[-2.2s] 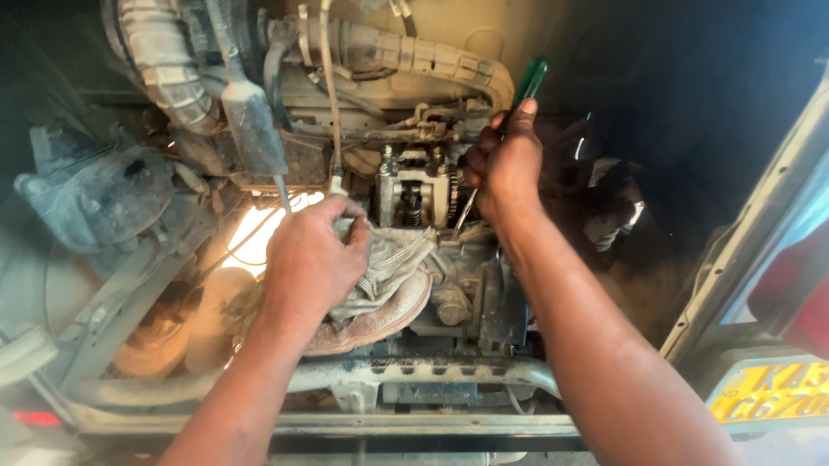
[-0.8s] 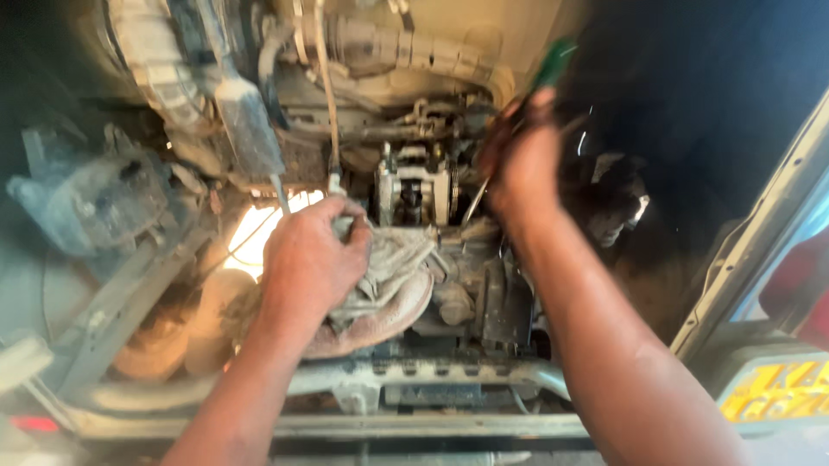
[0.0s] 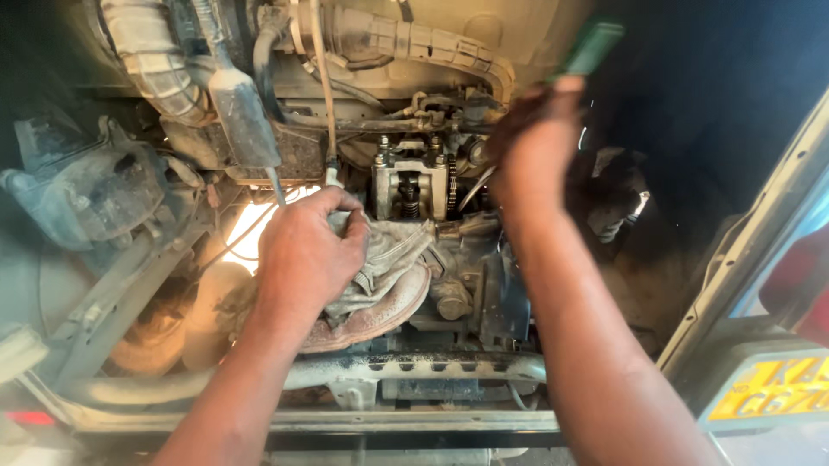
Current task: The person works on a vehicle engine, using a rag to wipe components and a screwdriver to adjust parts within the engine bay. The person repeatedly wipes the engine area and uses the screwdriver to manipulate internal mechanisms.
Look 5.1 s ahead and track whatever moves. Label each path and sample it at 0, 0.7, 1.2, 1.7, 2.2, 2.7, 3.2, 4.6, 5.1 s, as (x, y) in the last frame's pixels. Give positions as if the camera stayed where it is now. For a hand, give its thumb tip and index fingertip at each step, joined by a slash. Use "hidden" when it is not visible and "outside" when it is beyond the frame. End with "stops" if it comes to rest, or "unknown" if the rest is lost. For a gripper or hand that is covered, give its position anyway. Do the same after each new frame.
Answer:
green-handled screwdriver: (535, 120) (509, 129) (538, 132) (510, 119) (531, 114) (545, 123) (545, 105) (506, 132) (514, 130)
right hand: (577, 83)/(535, 114) (550, 103)/(513, 124) (616, 60)/(547, 90) (586, 46)/(528, 90) (572, 38)/(526, 95) (596, 52)/(545, 104) (584, 41)/(531, 88) (571, 75)/(523, 112) (564, 76)/(518, 112)

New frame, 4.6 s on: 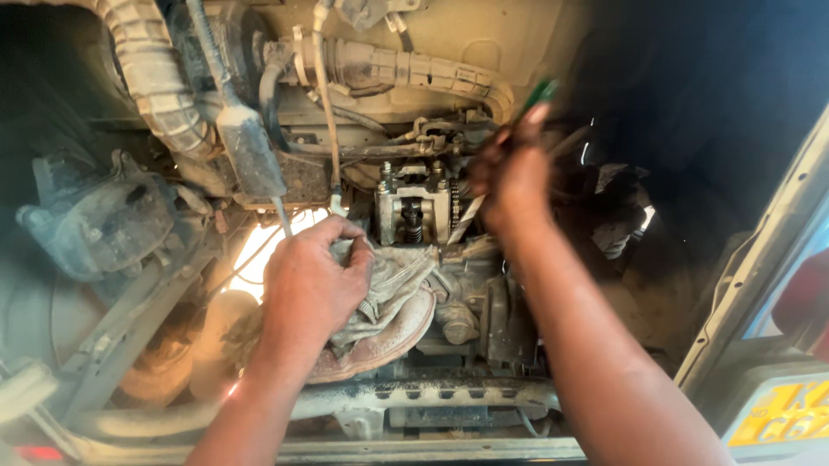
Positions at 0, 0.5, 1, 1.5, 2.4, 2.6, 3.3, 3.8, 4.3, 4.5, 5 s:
green-handled screwdriver: (505, 155) (513, 153) (527, 155) (537, 164) (525, 169) (498, 161) (526, 163) (536, 169) (528, 161) (523, 156) (532, 163)
dirty grey rag: (381, 287) (382, 284) (379, 284) (381, 284) (384, 287) (382, 288) (344, 271) (334, 269) (340, 271) (338, 267) (334, 265)
left hand: (364, 248)/(362, 239) (364, 246)/(361, 237) (362, 247)/(360, 239) (363, 245)/(360, 239) (365, 249)/(363, 241) (365, 250)/(363, 241) (435, 266)/(457, 226) (421, 254)/(459, 213) (425, 253)/(457, 218) stops
right hand: (568, 99)/(522, 135) (561, 100)/(517, 135) (575, 104)/(530, 139) (579, 115)/(536, 146) (564, 114)/(527, 144) (540, 113)/(502, 147) (581, 115)/(530, 143) (586, 128)/(539, 149) (570, 119)/(524, 147) (566, 118)/(522, 145) (573, 125)/(529, 150)

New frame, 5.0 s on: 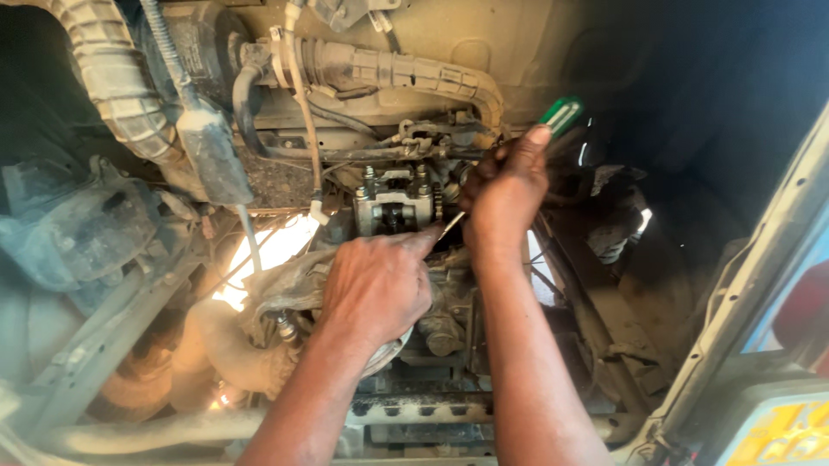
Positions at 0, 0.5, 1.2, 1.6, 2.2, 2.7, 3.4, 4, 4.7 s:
green-handled screwdriver: (509, 170) (504, 170) (515, 176) (522, 177) (493, 186) (519, 196) (397, 197) (378, 181) (345, 204)
dirty grey rag: (310, 281) (307, 282) (307, 286) (307, 284) (298, 307) (178, 328) (285, 332) (284, 336) (283, 341)
left hand: (401, 263)/(433, 233) (399, 264)/(437, 232) (399, 261)/(445, 228) (400, 260)/(447, 225) (396, 246)/(402, 221) (25, 144)/(58, 148) (290, 259)/(297, 258) (307, 265)/(314, 251) (302, 258)/(310, 253)
right hand: (549, 129)/(506, 156) (548, 126)/(505, 155) (561, 130)/(516, 156) (569, 133)/(522, 159) (544, 142)/(497, 165) (562, 157)/(524, 178) (394, 172)/(390, 184) (494, 125)/(420, 194) (440, 146)/(376, 200)

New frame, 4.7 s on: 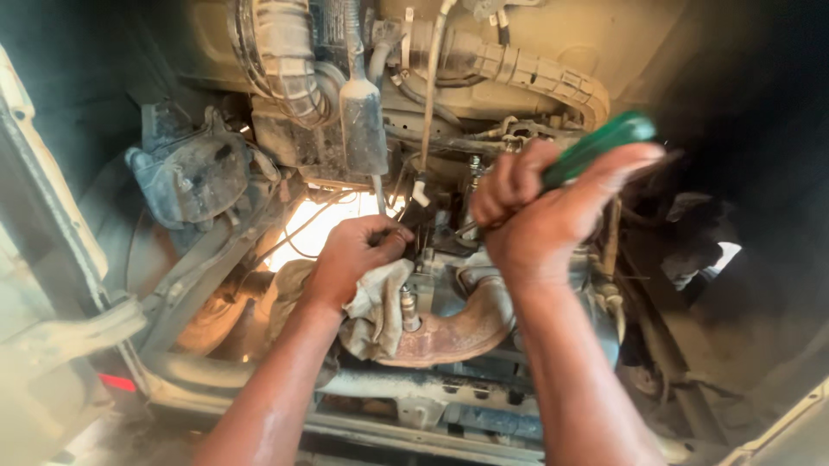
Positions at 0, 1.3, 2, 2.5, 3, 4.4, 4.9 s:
green-handled screwdriver: (531, 188) (538, 180) (558, 187) (525, 192) (502, 184) (544, 185) (643, 127)
right hand: (683, 147)/(555, 189) (663, 181)/(546, 189) (627, 191)/(524, 200) (631, 173)/(522, 195) (586, 181)/(491, 202) (685, 150)/(576, 174) (726, 108)/(617, 139)

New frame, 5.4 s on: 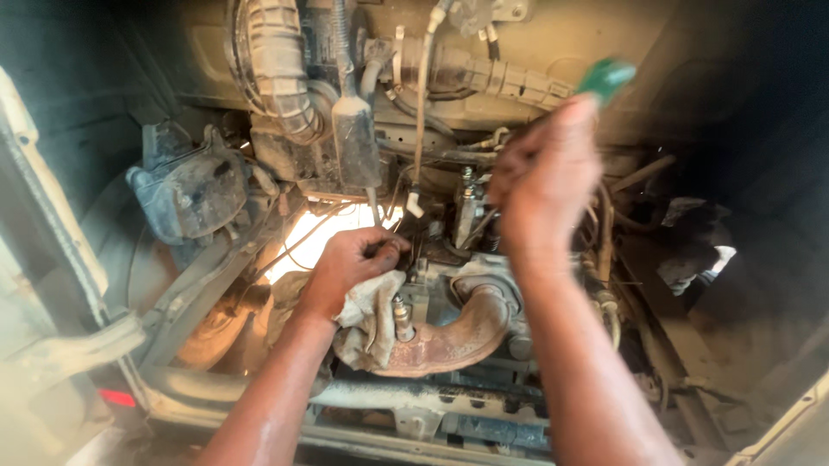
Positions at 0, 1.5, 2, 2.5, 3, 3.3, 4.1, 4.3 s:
green-handled screwdriver: (538, 158) (545, 163) (534, 163) (602, 167) (574, 163) (562, 159) (530, 164) (575, 159)
right hand: (626, 94)/(549, 148) (598, 126)/(544, 158) (582, 120)/(529, 154) (656, 132)/(576, 161) (624, 138)/(552, 165) (615, 131)/(543, 157) (601, 122)/(537, 156) (621, 130)/(545, 161)

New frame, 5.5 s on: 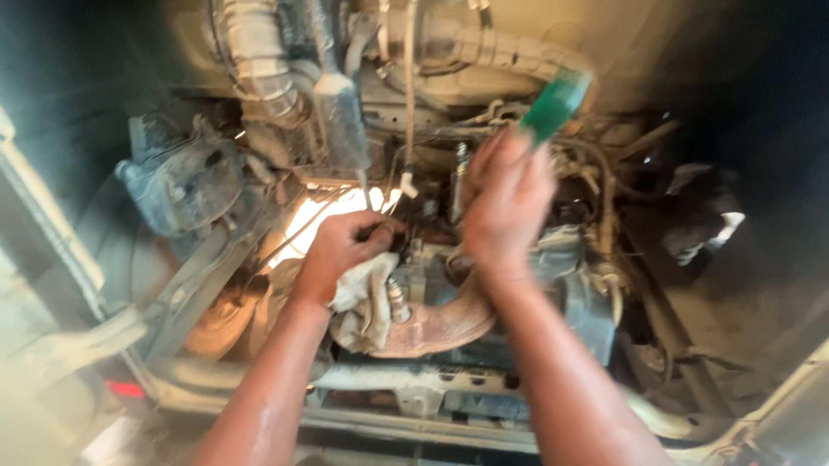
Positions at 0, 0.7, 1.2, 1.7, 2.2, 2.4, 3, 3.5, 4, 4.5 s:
green-handled screwdriver: (509, 162) (565, 146) (489, 122) (453, 117) (469, 92) (411, 105) (629, 150) (571, 119) (498, 131) (562, 100)
right hand: (539, 126)/(504, 150) (592, 117)/(537, 143) (508, 84)/(483, 124) (459, 68)/(447, 102) (446, 59)/(430, 101) (401, 83)/(394, 117) (708, 60)/(618, 97) (702, 48)/(592, 71) (584, 41)/(516, 127) (678, 19)/(566, 109)

